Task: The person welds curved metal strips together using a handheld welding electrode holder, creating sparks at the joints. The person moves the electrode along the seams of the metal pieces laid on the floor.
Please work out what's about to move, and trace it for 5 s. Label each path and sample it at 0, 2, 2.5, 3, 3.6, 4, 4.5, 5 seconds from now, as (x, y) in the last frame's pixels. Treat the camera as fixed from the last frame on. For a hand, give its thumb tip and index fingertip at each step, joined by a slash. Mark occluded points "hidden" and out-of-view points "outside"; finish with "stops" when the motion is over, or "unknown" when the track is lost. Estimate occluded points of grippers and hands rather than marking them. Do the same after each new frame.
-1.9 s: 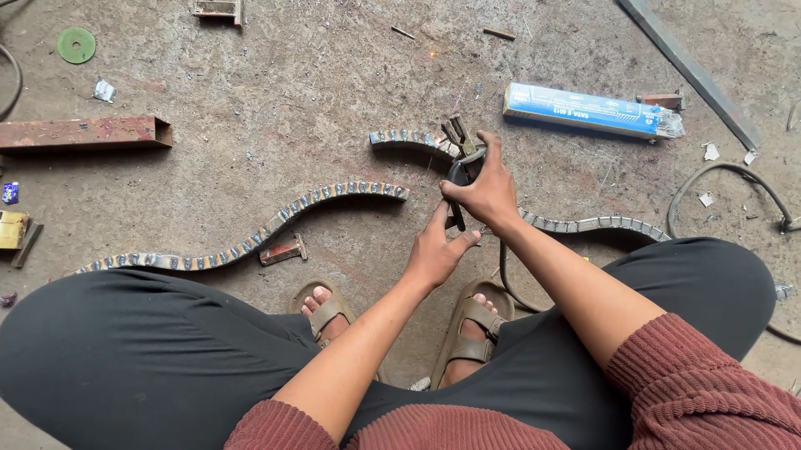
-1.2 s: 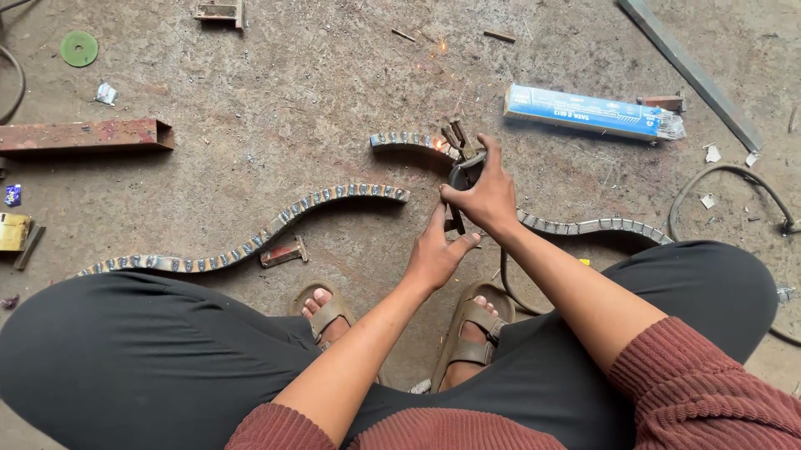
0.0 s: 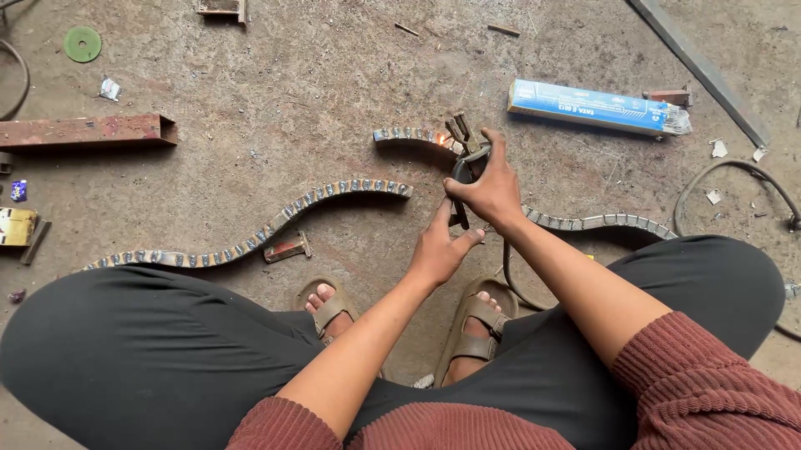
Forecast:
black welding electrode holder: (471, 161) (447, 172) (466, 184) (552, 200) (512, 161) (581, 200) (553, 198) (555, 190)
right hand: (450, 184)/(487, 129) (441, 209)/(457, 124) (470, 195)/(493, 140) (519, 224)/(594, 155) (484, 190)/(560, 97) (548, 210)/(623, 165) (530, 212)/(582, 162) (563, 209)/(570, 180)

